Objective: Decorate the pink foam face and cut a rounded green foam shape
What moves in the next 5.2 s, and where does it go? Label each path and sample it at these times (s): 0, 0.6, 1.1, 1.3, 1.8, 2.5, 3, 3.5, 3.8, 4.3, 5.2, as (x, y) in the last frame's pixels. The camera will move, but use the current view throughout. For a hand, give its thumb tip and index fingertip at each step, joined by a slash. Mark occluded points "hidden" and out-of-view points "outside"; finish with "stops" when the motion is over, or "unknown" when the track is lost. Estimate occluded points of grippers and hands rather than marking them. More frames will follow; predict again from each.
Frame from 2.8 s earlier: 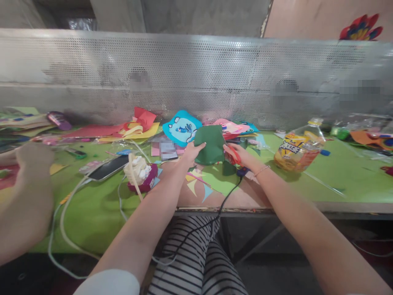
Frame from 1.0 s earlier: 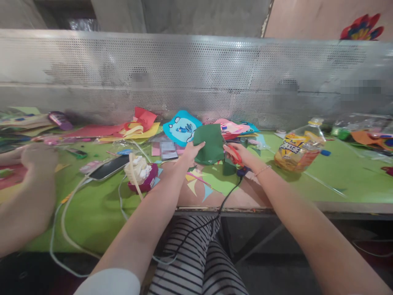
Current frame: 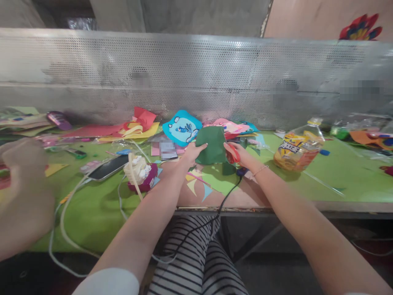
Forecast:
dark green foam sheet: (211, 145) (212, 148) (213, 150) (213, 151) (214, 153) (215, 156) stops
red-handled scissors: (232, 150) (232, 149) (235, 149) (236, 149) (238, 150) stops
left hand: (209, 144)/(207, 143) (210, 147)/(208, 145) (212, 150)/(210, 148) (213, 150)/(210, 148) (214, 153)/(211, 150) (215, 156)/(213, 151) stops
right hand: (222, 145)/(227, 152) (224, 145)/(228, 151) (226, 147)/(230, 150) (226, 148)/(233, 152) (229, 149)/(233, 152) (230, 154)/(236, 155) (230, 155)/(234, 157) (232, 156)/(237, 158) (231, 154)/(239, 158) (231, 154)/(228, 151) (231, 154)/(228, 152)

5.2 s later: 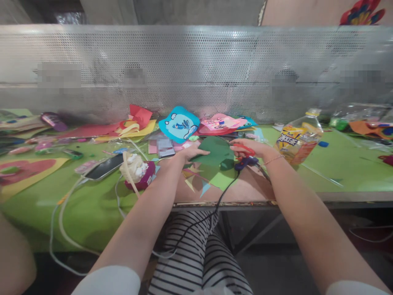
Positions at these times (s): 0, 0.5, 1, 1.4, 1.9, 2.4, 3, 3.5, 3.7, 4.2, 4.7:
dark green foam sheet: (213, 152) (213, 152) (211, 158) (210, 162) (210, 162) (209, 163) (210, 163) (209, 164) (209, 165) (209, 164) (208, 155)
left hand: (211, 153)/(211, 149) (211, 154)/(211, 150) (211, 146)/(208, 144) (213, 147)/(212, 148) (212, 147)/(211, 148) (212, 148)/(211, 148) (212, 147)/(210, 147) (213, 149)/(213, 148) (213, 150)/(213, 149) (214, 150)/(214, 149) (208, 142)/(206, 143)

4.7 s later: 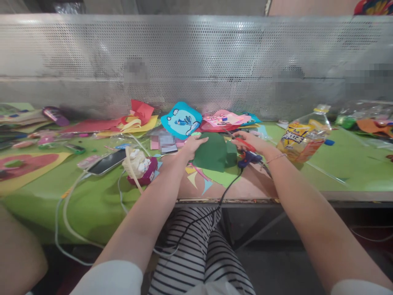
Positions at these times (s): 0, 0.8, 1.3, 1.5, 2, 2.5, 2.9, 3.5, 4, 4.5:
dark green foam sheet: (211, 152) (211, 151) (212, 154) (212, 154) (212, 155) (212, 155) (212, 155) (211, 148) (214, 141) (209, 139)
red-handled scissors: (239, 142) (233, 143) (233, 142) (233, 142) (234, 143) (234, 144) (234, 144) (237, 138) (236, 141) (231, 141)
left hand: (210, 139)/(208, 140) (209, 143)/(208, 138) (212, 144)/(211, 141) (212, 144)/(211, 141) (212, 144)/(211, 142) (212, 144)/(211, 142) (213, 144)/(212, 142) (209, 138)/(207, 136) (207, 135)/(205, 129) (207, 135)/(204, 133)
right hand: (230, 142)/(230, 139) (227, 145)/(228, 143) (228, 148)/(226, 141) (229, 148)/(227, 141) (232, 147)/(228, 140) (232, 147)/(227, 142) (234, 147)/(228, 141) (230, 139)/(230, 138) (226, 142)/(228, 139) (221, 139)/(225, 141)

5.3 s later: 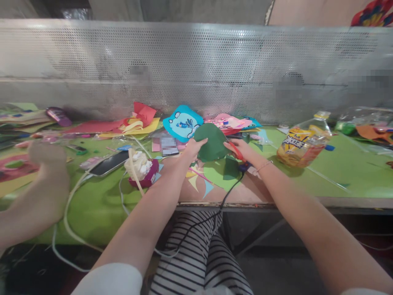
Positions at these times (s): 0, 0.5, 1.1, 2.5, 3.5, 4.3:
dark green foam sheet: (211, 143) (210, 143) (210, 142) (217, 160) (217, 154) (212, 143)
red-handled scissors: (233, 147) (232, 147) (234, 145) (237, 147) (238, 139) (233, 143)
left hand: (209, 139)/(207, 136) (209, 139)/(207, 135) (209, 138)/(206, 135) (215, 149)/(214, 145) (215, 148)/(213, 147) (209, 141)/(206, 137)
right hand: (222, 146)/(229, 150) (222, 145)/(229, 150) (223, 143)/(230, 148) (228, 152)/(227, 146) (228, 143)/(230, 139) (224, 142)/(228, 143)

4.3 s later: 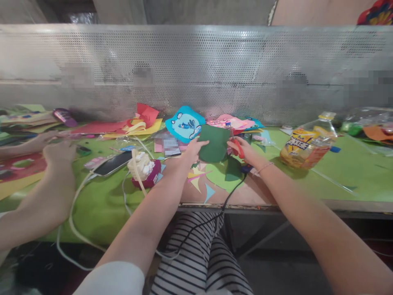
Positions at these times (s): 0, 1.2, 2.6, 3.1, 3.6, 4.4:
left hand: (211, 142)/(208, 138) (205, 136)/(204, 133) (205, 135)/(204, 133) (207, 135)/(206, 134) (208, 136)/(207, 136) (211, 138)/(210, 137)

